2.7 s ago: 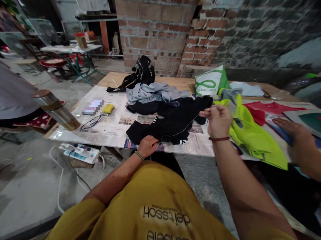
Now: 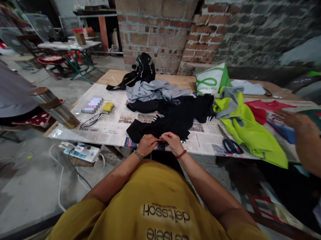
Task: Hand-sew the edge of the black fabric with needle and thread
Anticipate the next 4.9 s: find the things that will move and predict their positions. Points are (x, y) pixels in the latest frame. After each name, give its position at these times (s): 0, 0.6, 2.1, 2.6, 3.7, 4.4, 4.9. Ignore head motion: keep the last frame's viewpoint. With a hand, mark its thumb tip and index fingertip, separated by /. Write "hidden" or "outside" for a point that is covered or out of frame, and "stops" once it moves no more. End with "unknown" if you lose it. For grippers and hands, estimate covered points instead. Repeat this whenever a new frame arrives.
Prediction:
right hand: (161, 136)/(162, 136) (159, 134)/(159, 139) (163, 142)/(160, 138) (159, 141)/(158, 140) (162, 138)/(160, 138) (159, 135)/(158, 135) (160, 132)/(161, 132)

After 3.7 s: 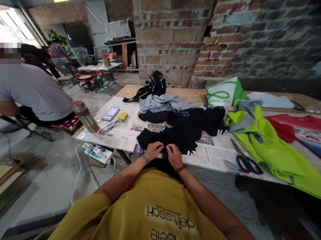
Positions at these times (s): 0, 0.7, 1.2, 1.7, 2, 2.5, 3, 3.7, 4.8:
sewing needle with thread: hidden hidden (162, 141) (162, 142) (163, 143) (172, 139) (170, 137) (198, 122) (185, 138)
right hand: (168, 146)/(166, 147) (165, 143)/(165, 144) (166, 141)/(167, 141) (164, 141)/(165, 140) (166, 140)/(165, 140) (174, 134)/(174, 136) (176, 131)/(177, 131) (208, 115)/(208, 116) (189, 133)/(189, 133)

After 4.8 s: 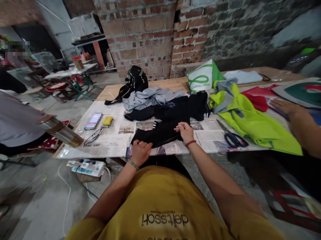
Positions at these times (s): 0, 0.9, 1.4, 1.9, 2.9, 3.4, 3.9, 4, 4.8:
sewing needle with thread: (175, 130) (174, 132) (174, 132) (174, 132) (162, 148) (161, 147) hidden hidden hidden
left hand: (151, 149)/(152, 144) (153, 152)/(153, 141) (161, 149)/(162, 148) (161, 148)/(162, 148) (158, 145)/(159, 144) (158, 147)/(160, 146) (159, 148)/(160, 145) stops
right hand: (178, 124)/(178, 125) (177, 126)/(177, 126) (177, 126)/(177, 126) (179, 125)/(179, 125) (164, 150)/(161, 150) (163, 149)/(162, 150) (164, 148)/(162, 148) (164, 148)/(162, 148) (168, 136)/(166, 136)

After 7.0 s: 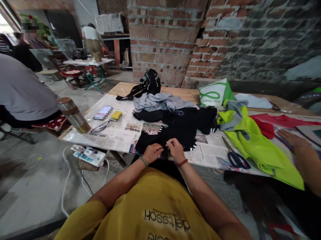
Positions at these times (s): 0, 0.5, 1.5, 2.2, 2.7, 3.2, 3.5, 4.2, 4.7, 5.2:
sewing needle with thread: (166, 145) (169, 139) (203, 120) (178, 138) stops
left hand: (163, 150)/(164, 151) (163, 150)/(164, 151) (162, 150)/(164, 151) (164, 152)/(165, 151) (156, 144)/(158, 144) (153, 149)/(152, 149) (150, 149)/(147, 148) (157, 150)/(157, 151) stops
right hand: (168, 141)/(169, 143) (175, 131)/(176, 132) (215, 114)/(214, 114) (182, 132)/(182, 133) stops

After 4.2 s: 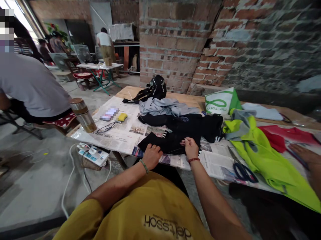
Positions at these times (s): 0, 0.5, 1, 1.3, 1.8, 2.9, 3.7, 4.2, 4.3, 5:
right hand: (185, 138)/(185, 139) (185, 138)/(185, 139) (186, 139)/(185, 139) (185, 138)/(184, 139) (185, 138)/(184, 139) (185, 139)/(184, 139) (172, 149)/(167, 149) (175, 154)/(170, 153) (174, 154)/(169, 153) (169, 154)/(164, 153)

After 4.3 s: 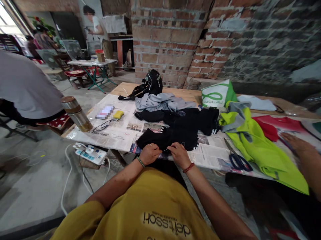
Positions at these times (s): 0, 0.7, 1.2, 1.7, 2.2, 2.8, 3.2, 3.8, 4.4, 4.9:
sewing needle with thread: hidden hidden hidden hidden hidden hidden hidden (176, 140) (160, 150) hidden
left hand: (161, 152)/(162, 153) (160, 151)/(162, 152) (160, 151)/(162, 151) (160, 151)/(161, 151) (159, 150)/(160, 150) (159, 149)/(160, 150) (157, 147)/(159, 147) (158, 147)/(159, 147) (159, 148)/(160, 148) (160, 149)/(161, 150)
right hand: (171, 149)/(166, 148) (167, 148)/(161, 148) (164, 145)/(163, 144) (162, 143)/(162, 147) (161, 143)/(161, 147) (161, 143)/(161, 147) (160, 145)/(160, 149) (179, 137)/(177, 133) (161, 152)/(159, 153) (166, 152)/(165, 155)

